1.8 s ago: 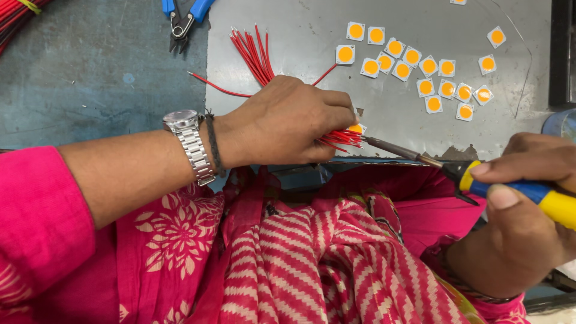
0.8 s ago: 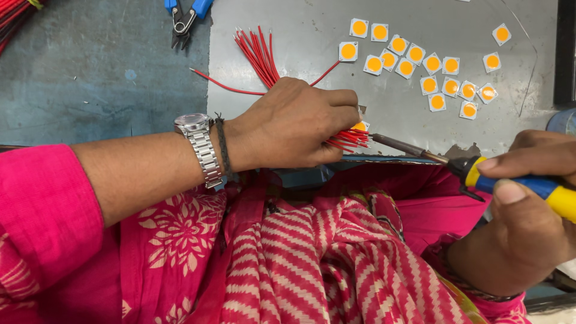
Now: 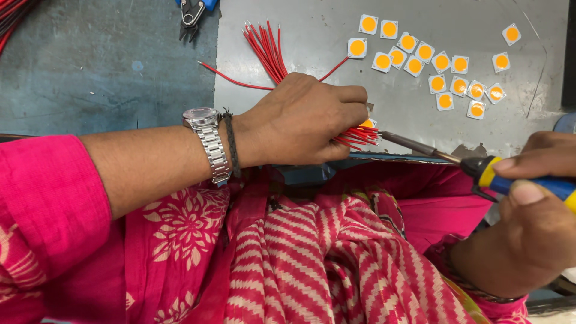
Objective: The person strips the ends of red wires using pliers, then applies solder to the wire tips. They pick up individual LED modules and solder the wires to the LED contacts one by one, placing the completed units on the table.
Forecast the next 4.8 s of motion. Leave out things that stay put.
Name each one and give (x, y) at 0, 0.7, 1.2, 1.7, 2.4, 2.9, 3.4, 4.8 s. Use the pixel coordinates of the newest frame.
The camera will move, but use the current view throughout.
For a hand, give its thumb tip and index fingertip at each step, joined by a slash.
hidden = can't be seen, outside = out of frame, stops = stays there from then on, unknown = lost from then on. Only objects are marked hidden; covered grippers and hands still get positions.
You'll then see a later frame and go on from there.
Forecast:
yellow and blue soldering iron: (490, 174) (476, 176) (537, 162) (438, 16) (398, 10) (446, 58) (443, 92) (462, 110)
small bunch of red wires: (300, 98) (297, 100) (268, 85) (231, 44) (267, 68) (267, 76) (286, 100) (298, 101)
white and yellow LED module: (357, 48) (357, 48) (357, 52) outside stops
white and yellow LED module: (368, 124) (368, 124) (343, 100) outside (316, 4) (317, 4) (352, 46) (357, 52)
white and yellow LED module: (368, 24) (368, 24) (368, 24) (368, 24) (362, 39) (374, 115) (384, 117) (374, 126)
left hand: (344, 144)/(348, 121) (345, 146)/(351, 121) (316, 120)/(320, 96) (301, 46)/(289, 32) (335, 84)/(327, 82) (328, 96)/(335, 78) (333, 134)/(338, 115) (341, 145)/(355, 124)
right hand: (517, 192)/(504, 174) (501, 191)/(498, 175) (568, 205)/outside (397, 74)/(421, 37) (362, 83)/(378, 29) (374, 112)/(426, 76) (377, 128)/(426, 109) (428, 141)/(463, 117)

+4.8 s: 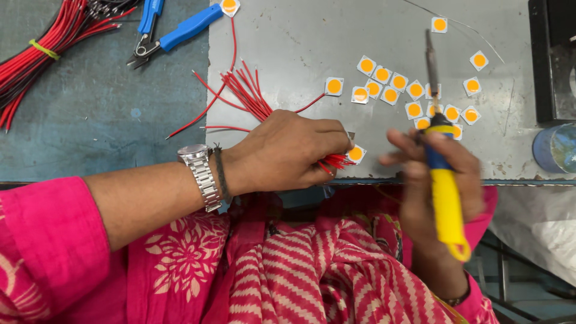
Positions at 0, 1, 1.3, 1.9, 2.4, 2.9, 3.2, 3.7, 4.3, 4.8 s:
yellow and blue soldering iron: (439, 133) (500, 200) (493, 197) (492, 198) (508, 198) (492, 192) (489, 194) (538, 177) (428, 65) (413, 84)
small bunch of red wires: (286, 132) (297, 126) (297, 124) (299, 123) (301, 122) (303, 122) (304, 122) (302, 123) (235, 89) (273, 125)
white and yellow LED module: (356, 154) (356, 154) (356, 154) (356, 154) (356, 154) (356, 154) (356, 154) (356, 154) (309, 48) (309, 58)
white and yellow LED module: (360, 95) (360, 95) (360, 95) (360, 95) (360, 95) (360, 95) (360, 95) (360, 95) (360, 95) (360, 125)
left hand: (331, 171)/(341, 150) (337, 166)/(338, 151) (337, 164)/(339, 149) (340, 162)/(341, 149) (340, 163)/(342, 148) (342, 163)/(344, 148) (342, 163)/(344, 149) (341, 167)/(345, 149) (302, 83)/(295, 73) (340, 139)/(346, 130)
right hand: (412, 163)/(442, 139) (547, 216)/(528, 205) (536, 212)/(524, 201) (537, 213)/(529, 208) (549, 214)/(537, 201) (539, 207)/(527, 192) (538, 211)/(522, 194) outside/(561, 188) (410, 111)/(423, 88) (376, 135)/(405, 108)

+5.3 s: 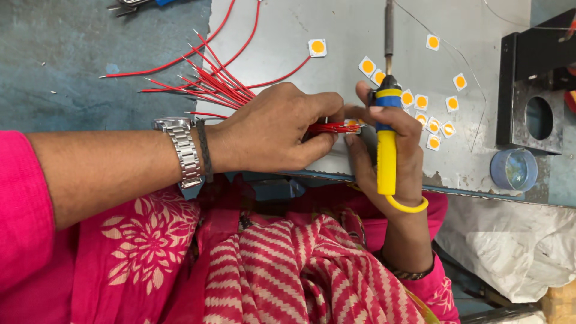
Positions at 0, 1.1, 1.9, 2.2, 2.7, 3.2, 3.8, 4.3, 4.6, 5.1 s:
yellow and blue soldering iron: (388, 95) (399, 129) (387, 131) (385, 134) (415, 138) (511, 182) (443, 207) (434, 214) (443, 216) (431, 218)
small bunch of red wires: (266, 112) (270, 124) (270, 126) (271, 128) (277, 126) (278, 123) stops
white and yellow LED module: (353, 126) (353, 152) (346, 152) stops
left hand: (330, 139)/(333, 125) (320, 169)/(325, 152) (313, 170)/(317, 153) (317, 176)/(327, 155) (318, 174)/(331, 152) (324, 172)/(331, 150) (332, 172)/(325, 154) (330, 174)/(323, 155) (326, 172)/(322, 155) (324, 174)/(322, 155)
right hand: (351, 137)/(378, 114) (353, 160)/(392, 144) (346, 160)/(378, 146) (344, 162)/(375, 149) (366, 164)/(404, 151) (521, 225)/(530, 200) (473, 214)/(469, 208) (453, 219)/(457, 209) (465, 222)/(462, 217) (440, 226)/(449, 214)

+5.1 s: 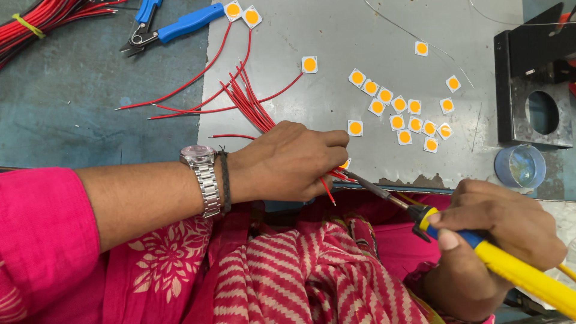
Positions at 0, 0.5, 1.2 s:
yellow and blue soldering iron: (428, 220) (459, 219) (389, 117)
small bunch of red wires: (280, 136) (280, 136) (240, 108)
white and yellow LED module: (310, 65) (310, 65) (334, 62)
left hand: (325, 182)/(322, 164) (323, 181)/(321, 165) (312, 116)/(310, 107)
right hand: (437, 227)/(447, 215) (481, 226)/(485, 219) (363, 152)/(375, 131)

